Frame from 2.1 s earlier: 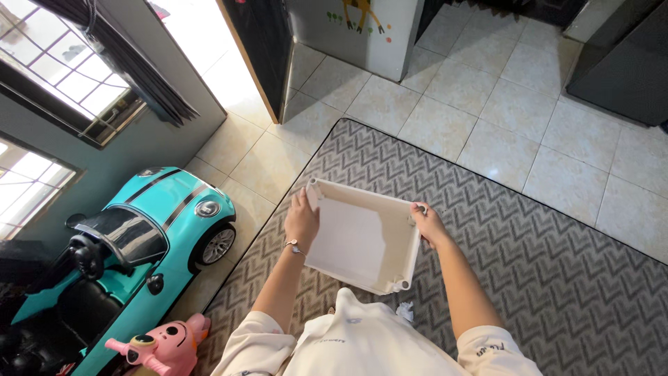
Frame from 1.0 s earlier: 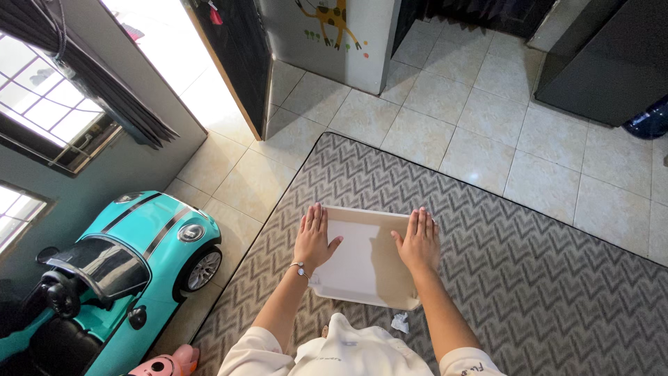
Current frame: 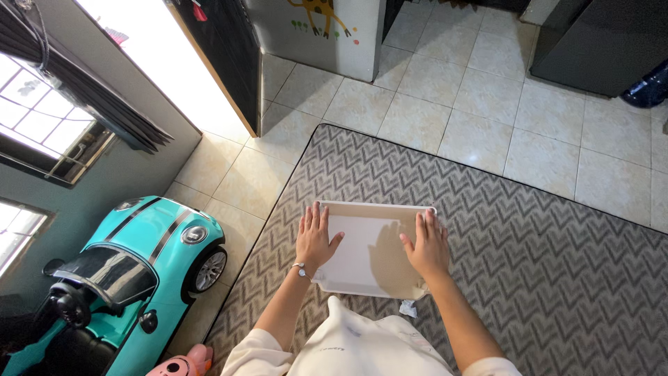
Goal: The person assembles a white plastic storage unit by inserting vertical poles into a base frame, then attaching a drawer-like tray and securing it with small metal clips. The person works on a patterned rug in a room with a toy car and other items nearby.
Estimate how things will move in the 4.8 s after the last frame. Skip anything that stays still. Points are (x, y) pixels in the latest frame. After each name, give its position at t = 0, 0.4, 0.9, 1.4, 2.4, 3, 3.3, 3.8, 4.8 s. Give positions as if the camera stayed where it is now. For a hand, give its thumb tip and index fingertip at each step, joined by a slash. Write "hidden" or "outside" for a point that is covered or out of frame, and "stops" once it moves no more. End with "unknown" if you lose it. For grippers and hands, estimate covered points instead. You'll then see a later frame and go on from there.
left hand: (342, 234)/(324, 208) (343, 253)/(325, 224) (343, 252)/(323, 224) (344, 253)/(326, 226) (335, 198)/(326, 201) (334, 198)/(322, 193) (330, 213)/(309, 192) (336, 244)/(319, 218) (337, 248)/(320, 223)
right hand: (401, 235)/(420, 213) (402, 254)/(425, 230) (403, 254)/(423, 233) (407, 253)/(424, 232) (415, 195)/(420, 204) (420, 194)/(423, 196) (430, 216)/(446, 203) (405, 247)/(430, 227) (407, 251)/(433, 225)

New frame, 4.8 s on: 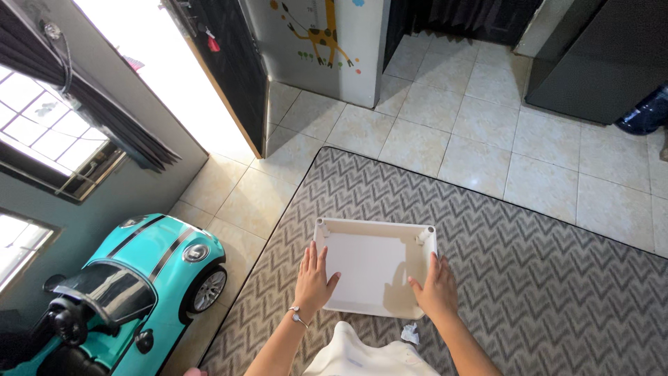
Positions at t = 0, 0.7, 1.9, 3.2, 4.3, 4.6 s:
left hand: (338, 274)/(323, 248) (296, 324)/(270, 306) outside outside outside outside
right hand: (410, 278)/(435, 252) (349, 297)/(354, 261) outside outside outside outside

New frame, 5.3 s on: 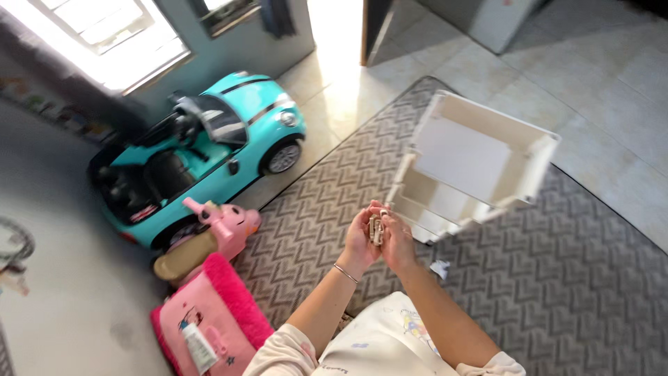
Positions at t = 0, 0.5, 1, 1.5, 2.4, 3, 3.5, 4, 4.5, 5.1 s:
bunch of small white clips: (376, 230) (467, 208) (491, 199) (499, 200) (515, 190) (526, 183) (520, 181) (523, 182) (519, 186) (501, 172)
left hand: (364, 210)/(375, 207) (462, 192)/(471, 197) (502, 185)/(505, 185) (515, 189)/(516, 190) (541, 185)/(541, 184) (538, 189)/(537, 187) (534, 188)/(528, 188) (532, 187)/(530, 183) (526, 188)/(525, 184) (515, 153)/(516, 164)
right hand: (386, 217)/(376, 211) (485, 191)/(481, 180) (562, 184)/(551, 176) (546, 195)/(544, 191) (532, 199)/(531, 190) (530, 197)/(528, 192) (528, 194)/(526, 193) (530, 192)/(531, 190) (531, 191)/(532, 190) (539, 199)/(535, 196)

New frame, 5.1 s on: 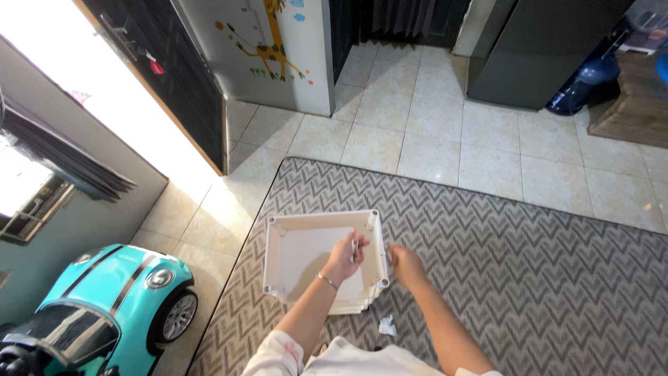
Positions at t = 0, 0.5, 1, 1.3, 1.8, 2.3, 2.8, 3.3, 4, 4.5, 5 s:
bunch of small white clips: (354, 250) (366, 237) (364, 262) (377, 259) (375, 255) (370, 256) (364, 257) (370, 265) (384, 255) (386, 259) (379, 260)
left hand: (354, 227)/(361, 235) (358, 218)/(378, 218) (373, 246)/(373, 249) (385, 262)/(383, 260) (385, 258)/(383, 254) (371, 242)/(376, 248) (358, 233)/(384, 236) (371, 243)/(383, 250) (391, 255)/(383, 260) (390, 258)/(383, 262) (388, 263)/(386, 259)
right hand: (395, 258)/(391, 256) (371, 244)/(377, 240) (394, 254)/(400, 255) (392, 260)/(394, 258) (391, 261)/(389, 258) (392, 263)/(390, 258) (368, 260)/(373, 253) (382, 256)/(381, 254) (394, 256)/(392, 257) (389, 256)/(386, 257) (390, 262)/(389, 257)

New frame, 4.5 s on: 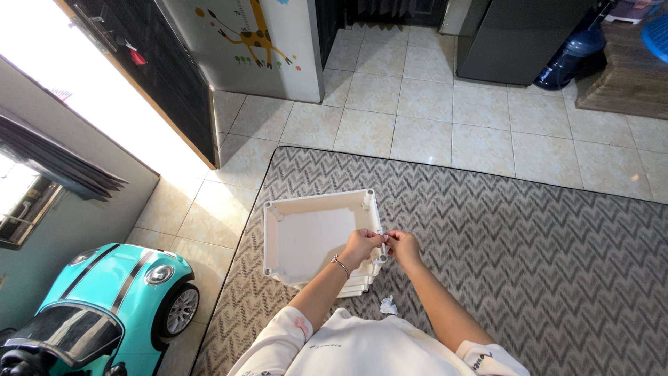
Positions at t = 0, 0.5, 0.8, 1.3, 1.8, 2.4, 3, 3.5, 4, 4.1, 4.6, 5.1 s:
bunch of small white clips: (381, 238) (374, 239) (379, 236) (375, 234) (356, 232) (380, 229) (387, 241) (381, 238) stops
left hand: (385, 237)/(378, 241) (383, 242)/(381, 238) (378, 239)/(376, 235) (377, 239)/(372, 237) (342, 209)/(365, 210) (372, 221)/(384, 229) (381, 229)/(384, 234) (375, 239)/(376, 234) (381, 242)/(379, 239) (380, 243)/(379, 239) (376, 243)/(376, 238) (376, 247)/(376, 242)
right hand: (383, 235)/(381, 237) (385, 241)/(384, 236) (383, 242)/(382, 235) (386, 240)/(383, 238) (388, 228)/(387, 221) (385, 231)/(381, 228) (390, 238)/(386, 234) (389, 247)/(386, 240) (386, 248)/(382, 242) (385, 248)/(383, 243) (385, 245)/(383, 241) (385, 248)/(386, 247)

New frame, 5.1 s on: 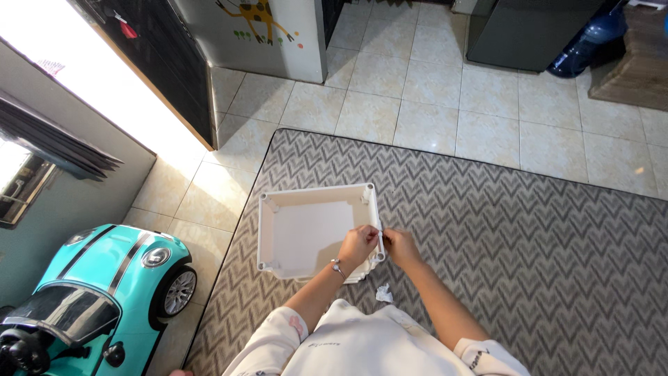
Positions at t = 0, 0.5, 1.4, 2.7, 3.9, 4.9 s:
white plastic tiered storage rack: (317, 232) (317, 232) (317, 232) (333, 232) (320, 233) (240, 329)
left hand: (376, 239)/(376, 233) (371, 232)/(368, 233) (345, 256)/(325, 222) (267, 222)/(285, 219) (255, 234)/(273, 235) outside
right hand: (385, 240)/(386, 238) (385, 233)/(385, 229) (382, 252)/(405, 219) (391, 204)/(372, 214) (367, 204)/(360, 207) (235, 259)/(232, 270)

